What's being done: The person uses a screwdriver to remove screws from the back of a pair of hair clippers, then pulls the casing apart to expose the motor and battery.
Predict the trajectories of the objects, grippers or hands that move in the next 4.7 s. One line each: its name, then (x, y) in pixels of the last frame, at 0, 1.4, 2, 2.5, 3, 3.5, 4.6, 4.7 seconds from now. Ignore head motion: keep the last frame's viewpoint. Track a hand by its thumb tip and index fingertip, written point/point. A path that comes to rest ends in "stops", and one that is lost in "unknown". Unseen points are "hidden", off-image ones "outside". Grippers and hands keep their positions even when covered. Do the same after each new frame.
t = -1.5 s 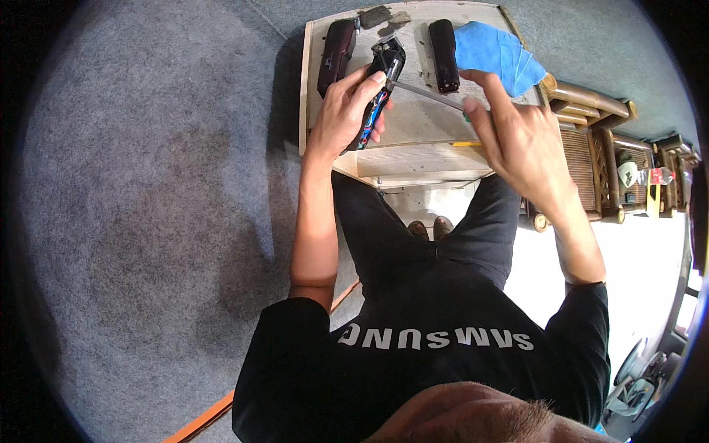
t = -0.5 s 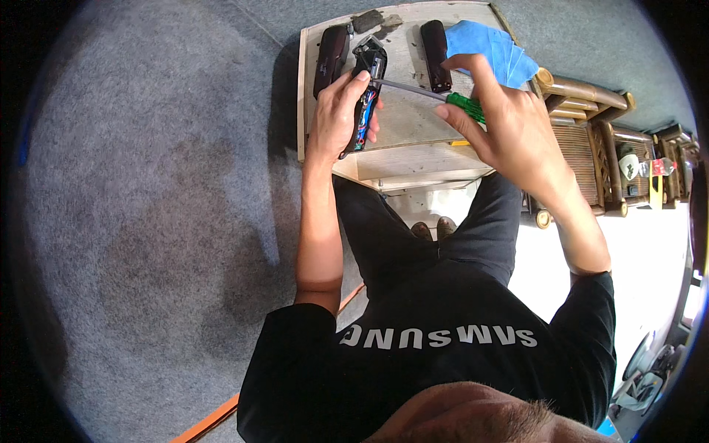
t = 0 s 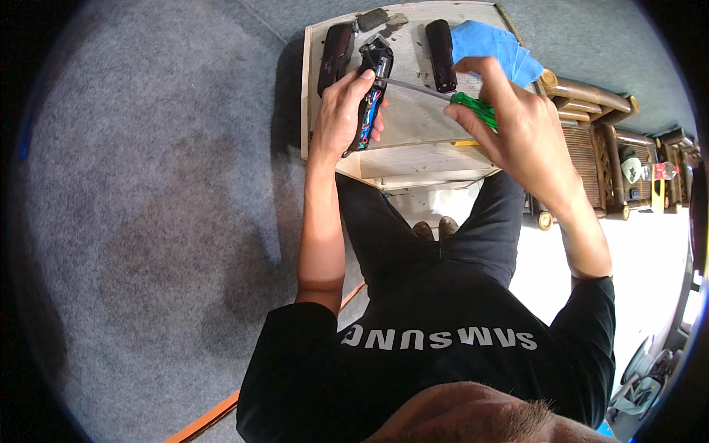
green-handled screwdriver: (454, 99) (444, 83) (448, 82) (446, 81) (449, 81) (449, 83) (452, 90) (450, 93)
left hand: (368, 71)/(380, 92) (351, 71)/(373, 90) (355, 71)/(375, 90) stops
right hand: (465, 108)/(464, 79) (488, 87)/(504, 74) (482, 83)/(500, 61) (477, 78)/(497, 51) (486, 73)/(497, 57) (485, 69)/(496, 57) (464, 93)/(473, 76) (460, 96)/(465, 73)

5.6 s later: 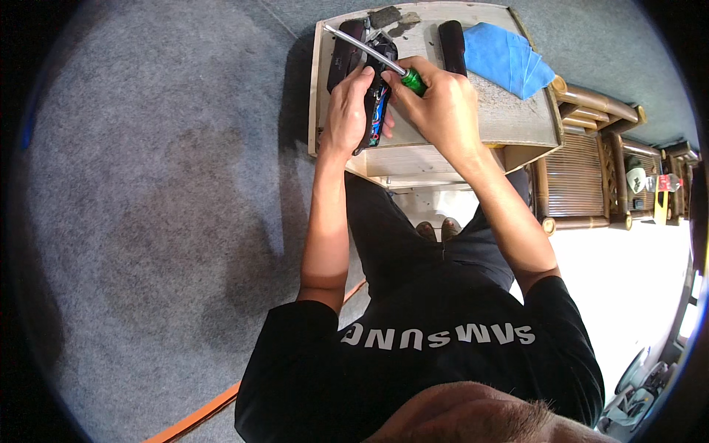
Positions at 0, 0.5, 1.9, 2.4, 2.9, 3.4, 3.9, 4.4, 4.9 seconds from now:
green-handled screwdriver: (407, 75) (397, 79) (425, 23) (459, 110) (463, 109) (471, 112) (471, 103) (465, 98) (467, 95)
left hand: (366, 70)/(390, 81) (363, 69)/(389, 84) (362, 66)/(384, 82) (358, 67)/(388, 82) (362, 69)/(384, 78) (381, 73)/(393, 80) (375, 70)/(390, 84) (373, 68)/(388, 83) (378, 71)/(390, 84)
right hand: (388, 83)/(398, 70) (389, 96)/(398, 75) (424, 33)/(435, 27) (463, 122)/(455, 101) (466, 125)/(454, 107) (478, 114)/(464, 108) (475, 105)/(477, 86) (479, 105)/(473, 68) (484, 72)/(496, 72)

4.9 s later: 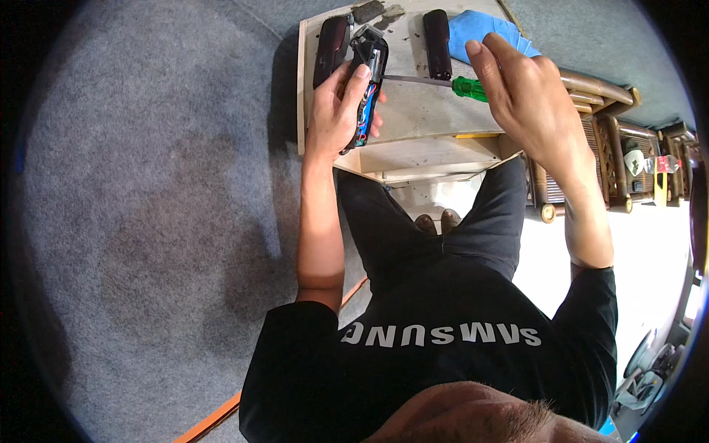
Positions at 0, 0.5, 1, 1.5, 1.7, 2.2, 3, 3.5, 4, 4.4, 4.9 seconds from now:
green-handled screwdriver: (456, 85) (453, 80) (446, 82) (442, 68) (440, 66) (441, 68) (451, 81) (451, 86) (451, 93) (457, 102) (457, 91)
small black plastic motor cover: (373, 58) (367, 59) (367, 56) (362, 55) (360, 55) (363, 57) (358, 55) (361, 56) (370, 58) stops
left hand: (364, 67)/(378, 79) (362, 70)/(374, 82) (358, 65)/(374, 80) (347, 62)/(373, 82) (346, 62)/(369, 78) (351, 64)/(370, 79) (344, 62)/(367, 76) (353, 65)/(369, 75) (368, 68)/(375, 78) (368, 71)/(376, 82) (362, 65)/(376, 80)
right hand: (472, 61)/(485, 61) (481, 74)/(477, 71) (463, 100)/(473, 76) (478, 46)/(493, 30) (479, 49)/(484, 45) (471, 64)/(476, 38) (464, 93)/(473, 76) (461, 96)/(471, 82) (460, 103)/(471, 87) (458, 104)/(475, 95) (463, 96)/(466, 69)

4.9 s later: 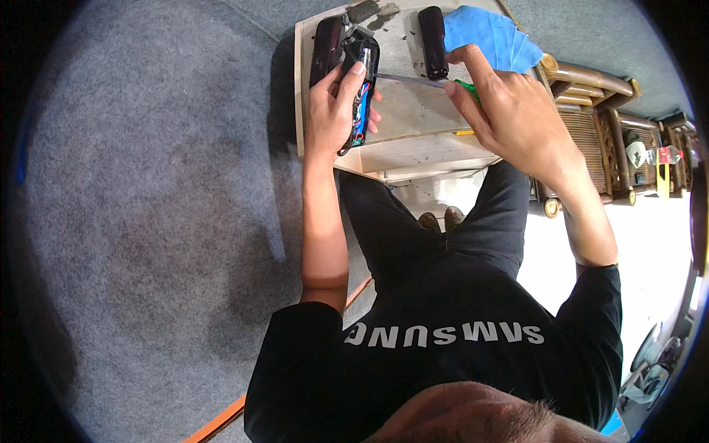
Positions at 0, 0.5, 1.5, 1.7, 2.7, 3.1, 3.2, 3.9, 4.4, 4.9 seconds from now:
green-handled screwdriver: (454, 86) (451, 85) (452, 79) (453, 80) (452, 82) (455, 80) (453, 83) (413, 64) (384, 73) (388, 67)
left hand: (359, 64)/(373, 78) (357, 65)/(370, 77) (356, 63)/(371, 79) (356, 63)/(371, 79) (355, 62)/(371, 78) (358, 61)/(372, 74) (358, 62)/(371, 73) (343, 58)/(367, 77) (347, 61)/(372, 77) (349, 62)/(372, 78)
right hand: (461, 92)/(462, 64) (464, 94)/(452, 63) (459, 83)/(435, 41) (462, 85)/(435, 41) (458, 88)/(444, 43) (457, 84)/(449, 41) (453, 87)/(445, 44) (395, 77)/(404, 69) (378, 82)/(393, 76) (379, 80)/(398, 72)

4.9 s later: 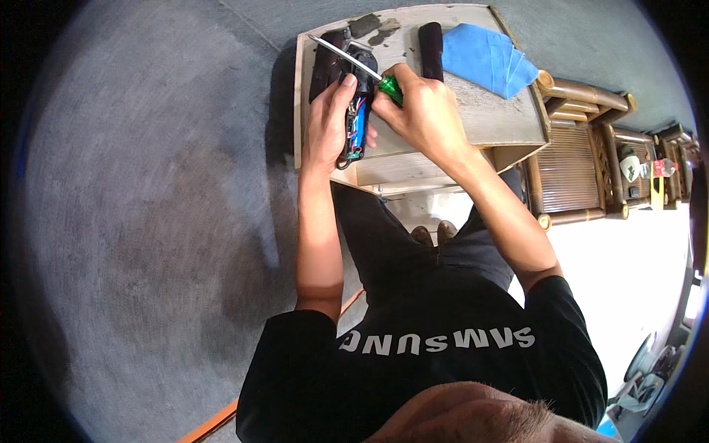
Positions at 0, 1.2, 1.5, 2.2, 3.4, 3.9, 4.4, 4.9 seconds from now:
black hair clipper with exposed blue battery: (356, 107) (350, 108) (348, 110) (340, 113) (344, 112) stops
green-handled screwdriver: (385, 83) (401, 49) (401, 50) (405, 47) (405, 48) (405, 48) (400, 56) (400, 55)
small black plastic motor cover: (364, 66) (390, 52) stops
left hand: (348, 77)/(369, 94) (347, 92)/(364, 83) (341, 103)/(360, 78) (326, 100)/(360, 78) (329, 89)/(357, 84) (307, 84)/(357, 84) (317, 83)/(355, 82) (321, 83)/(355, 86)
right hand: (377, 96)/(396, 88) (407, 63)/(417, 52) (406, 62)/(414, 49) (401, 60)/(407, 44) (401, 60)/(407, 45) (400, 60)/(406, 45) (397, 66)/(395, 49) (396, 67)/(393, 49)

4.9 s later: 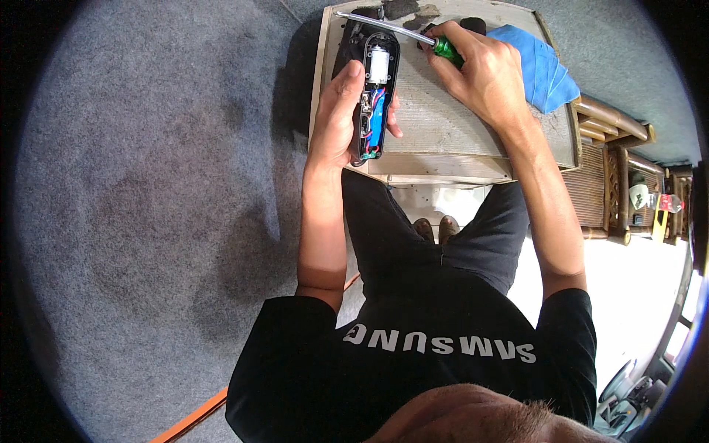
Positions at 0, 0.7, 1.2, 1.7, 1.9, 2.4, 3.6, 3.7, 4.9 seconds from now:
black hair clipper with exposed blue battery: (374, 95) (366, 93) (386, 107) (381, 107) (380, 110) (365, 117) (384, 112) (383, 112) (372, 103)
green-handled screwdriver: (440, 45) (447, 41) (467, 15) (501, 97) (504, 106) (495, 114) (500, 146) (499, 145) (496, 116)
left hand: (350, 63)/(385, 71) (339, 59)/(386, 57) (402, 77)/(396, 67) (409, 88)/(400, 77) (409, 92)/(400, 84) (403, 107)/(387, 95) (410, 123)/(391, 96) (410, 124)/(391, 96) (403, 111)/(376, 88)
right hand: (433, 57)/(434, 37) (437, 50)/(438, 32) (463, 27)/(474, 14) (509, 113)/(506, 94) (512, 117)/(505, 103) (507, 122)/(499, 112) (503, 144)/(484, 136) (502, 147)/(483, 136) (502, 128)/(507, 96)

